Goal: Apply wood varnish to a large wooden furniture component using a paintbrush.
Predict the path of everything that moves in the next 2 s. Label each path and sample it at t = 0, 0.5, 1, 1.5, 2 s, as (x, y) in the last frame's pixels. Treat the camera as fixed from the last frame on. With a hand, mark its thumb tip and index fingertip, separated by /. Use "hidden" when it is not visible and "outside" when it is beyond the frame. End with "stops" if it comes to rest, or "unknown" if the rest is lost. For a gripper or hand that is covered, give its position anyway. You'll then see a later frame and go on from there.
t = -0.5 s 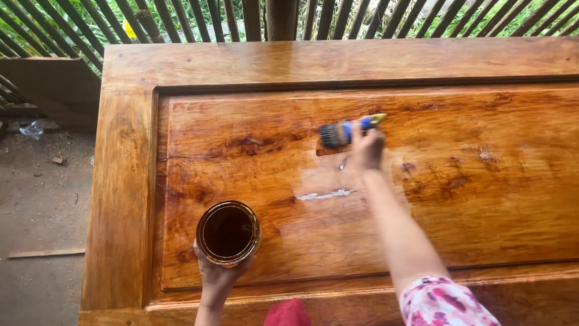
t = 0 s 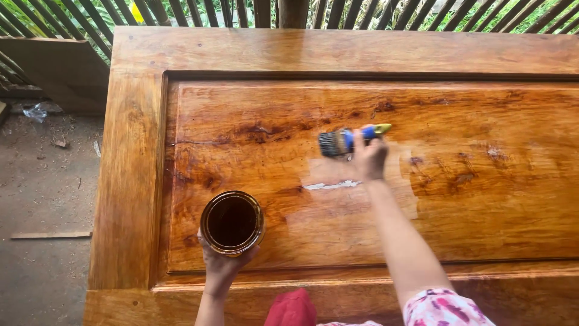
blue and yellow paintbrush: (351, 139) (378, 141) (343, 128) (341, 124) (335, 110)
open round can of varnish: (233, 224) (217, 236) (216, 240) (232, 244) (226, 245)
left hand: (256, 247)/(218, 213) (245, 256)/(200, 228) (243, 260)/(199, 232) (257, 260)/(208, 231) (253, 265)/(206, 236)
right hand: (359, 131)/(359, 133) (375, 134)/(378, 134) (347, 118)/(349, 120) (347, 109)/(352, 108) (343, 100)/(347, 104)

